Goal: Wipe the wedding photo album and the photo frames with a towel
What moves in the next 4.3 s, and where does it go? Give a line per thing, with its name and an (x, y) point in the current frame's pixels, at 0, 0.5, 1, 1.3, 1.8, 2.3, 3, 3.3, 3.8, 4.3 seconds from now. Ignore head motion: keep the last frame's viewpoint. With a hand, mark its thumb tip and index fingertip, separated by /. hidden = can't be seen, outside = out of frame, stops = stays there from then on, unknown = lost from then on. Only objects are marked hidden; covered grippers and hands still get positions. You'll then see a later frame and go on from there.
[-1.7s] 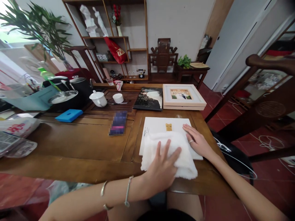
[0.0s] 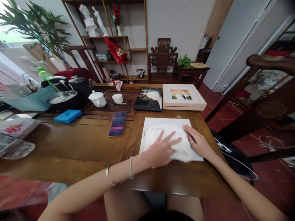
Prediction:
white towel: (168, 142) (155, 120) (147, 149) (149, 135) (150, 142) (155, 122) (161, 131) (161, 128) (168, 136) (173, 156)
left hand: (171, 158)/(174, 155) (164, 124)/(166, 122) (148, 164)/(157, 163) (152, 146)/(155, 146) (152, 157)/(159, 157) (162, 133)/(165, 130) (164, 144)/(170, 141) (167, 142)/(170, 139) (174, 149)/(174, 146) (182, 171)/(182, 165)

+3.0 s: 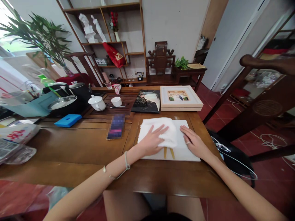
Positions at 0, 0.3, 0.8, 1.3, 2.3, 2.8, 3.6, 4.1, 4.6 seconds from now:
white towel: (159, 133) (159, 130) (166, 137) (171, 157) (166, 130) (175, 121) (165, 139) (167, 156) (157, 123)
left hand: (162, 146)/(168, 142) (165, 143)/(168, 140) (171, 150)/(172, 147) (180, 172)/(179, 166) (173, 140)/(174, 138) (187, 123)/(181, 123) (173, 153)/(173, 150) (173, 175)/(176, 170) (167, 132)/(169, 128)

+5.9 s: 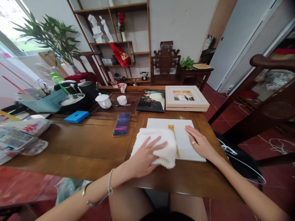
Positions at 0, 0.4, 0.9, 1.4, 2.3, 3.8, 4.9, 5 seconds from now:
white towel: (154, 146) (152, 123) (152, 149) (158, 128) (167, 137) (172, 134) (182, 122) (178, 121)
left hand: (159, 162)/(166, 161) (159, 134)/(162, 131) (157, 166)/(162, 164) (165, 141)/(169, 137) (174, 151)/(173, 148) (179, 148)/(182, 142) (194, 123)/(191, 123) (190, 124)/(186, 124)

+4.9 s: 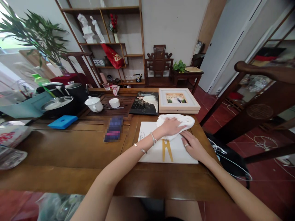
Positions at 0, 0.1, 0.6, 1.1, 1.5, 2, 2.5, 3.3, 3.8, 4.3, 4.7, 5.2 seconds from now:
white towel: (175, 124) (171, 123) (166, 162) (161, 127) (146, 132) (147, 135) (146, 145) (154, 162) (154, 129) (154, 146) (153, 137) (158, 130)
left hand: (186, 126)/(184, 126) (183, 126)/(179, 126) (173, 173)/(171, 171) (171, 133)/(170, 130) (151, 142)/(154, 140) (151, 145)/(154, 144) (148, 159)/(151, 158) (159, 178)/(160, 176) (160, 143)/(163, 138) (157, 158)/(164, 150) (155, 153)/(159, 151) (161, 143)/(164, 140)

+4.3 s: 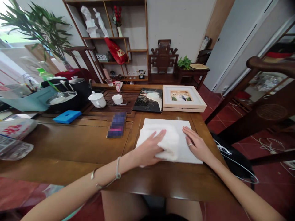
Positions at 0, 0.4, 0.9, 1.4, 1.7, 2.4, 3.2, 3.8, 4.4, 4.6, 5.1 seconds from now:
white towel: (158, 144) (157, 135) (161, 128) (178, 169) (170, 138) (170, 130) (172, 157) (148, 126) (164, 123) (168, 125) (165, 167)
left hand: (161, 156)/(167, 148) (158, 151)/(162, 149) (164, 142)/(167, 139) (188, 183)/(185, 175) (177, 152)/(177, 147) (177, 139)/(176, 138) (178, 172)/(177, 168) (149, 139)/(154, 138) (170, 132)/(172, 130) (172, 136)/(174, 134) (167, 189)/(169, 184)

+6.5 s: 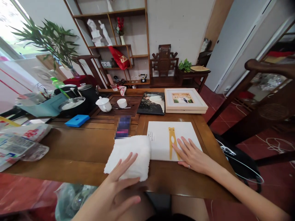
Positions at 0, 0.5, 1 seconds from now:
white photo board with gold stand: (173, 141) (178, 140) (180, 139)
left hand: (136, 192)/(140, 179) (151, 179)/(155, 165) (161, 156)/(163, 151)
right hand: (177, 162)/(172, 146) (188, 157)/(176, 154) (192, 154)/(192, 155)

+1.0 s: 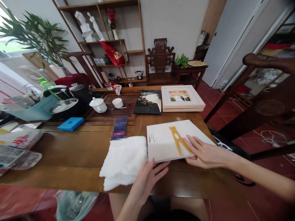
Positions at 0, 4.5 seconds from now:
white photo board with gold stand: (177, 140) (148, 102)
left hand: (157, 160)/(160, 154) (145, 104)/(146, 106)

